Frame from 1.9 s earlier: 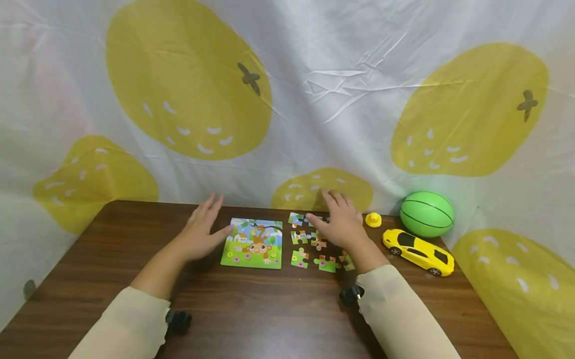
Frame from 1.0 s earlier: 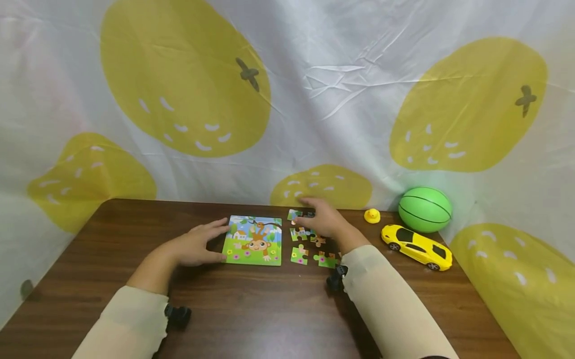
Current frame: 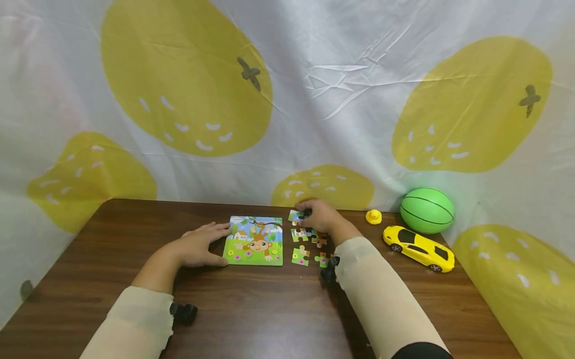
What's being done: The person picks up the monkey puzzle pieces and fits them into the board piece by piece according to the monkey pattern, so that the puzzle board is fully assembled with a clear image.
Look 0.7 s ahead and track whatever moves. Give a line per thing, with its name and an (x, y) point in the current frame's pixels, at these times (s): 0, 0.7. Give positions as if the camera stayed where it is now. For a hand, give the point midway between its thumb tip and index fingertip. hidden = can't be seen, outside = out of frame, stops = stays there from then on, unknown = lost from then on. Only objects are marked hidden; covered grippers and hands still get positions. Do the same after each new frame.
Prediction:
sky and leaves corner puzzle piece: (296, 215) (281, 213)
right hand: (299, 213) (284, 211)

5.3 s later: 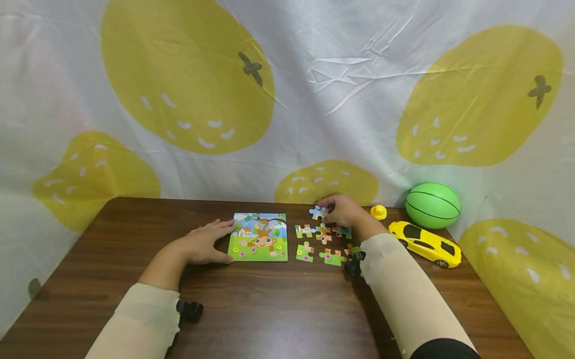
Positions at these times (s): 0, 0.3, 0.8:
blue monkey-tail edge puzzle piece: hidden (317, 213) (301, 210)

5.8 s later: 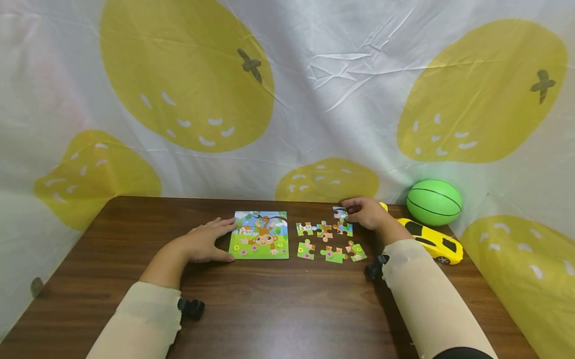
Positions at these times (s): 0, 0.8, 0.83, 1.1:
tree branch corner puzzle piece: (341, 212) (339, 211) (339, 211) (328, 208)
right hand: (343, 210) (340, 209) (340, 209) (332, 206)

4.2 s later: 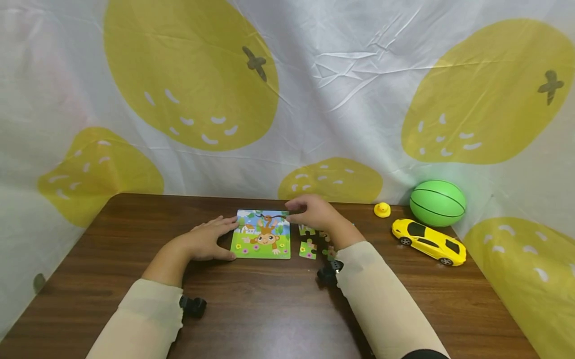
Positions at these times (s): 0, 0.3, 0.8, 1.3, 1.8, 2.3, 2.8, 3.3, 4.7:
little house edge puzzle piece: (306, 230) (306, 230) (307, 228) (306, 229) (307, 228) (285, 227) (254, 228) (246, 229) (244, 231)
right hand: (289, 212) (302, 215) (311, 224) (310, 225) (310, 223) (290, 219) (262, 223) (253, 224) (251, 227)

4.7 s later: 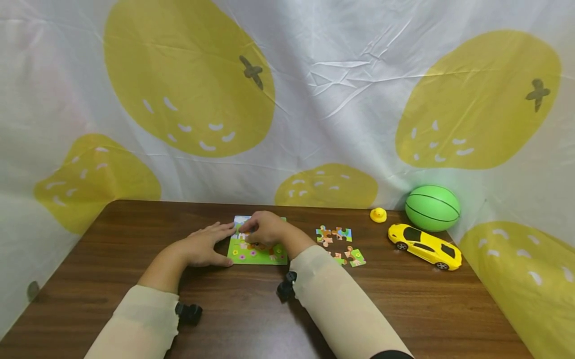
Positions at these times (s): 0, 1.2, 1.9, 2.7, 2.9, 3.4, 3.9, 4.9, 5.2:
orange monkey-body puzzle piece: (324, 235) (324, 235) (324, 235) (325, 235) (325, 236) (323, 236) (311, 230) (264, 238) (260, 238)
right hand: (248, 232) (283, 222) (326, 222) (328, 231) (327, 231) (328, 231) (316, 227) (270, 228) (266, 230)

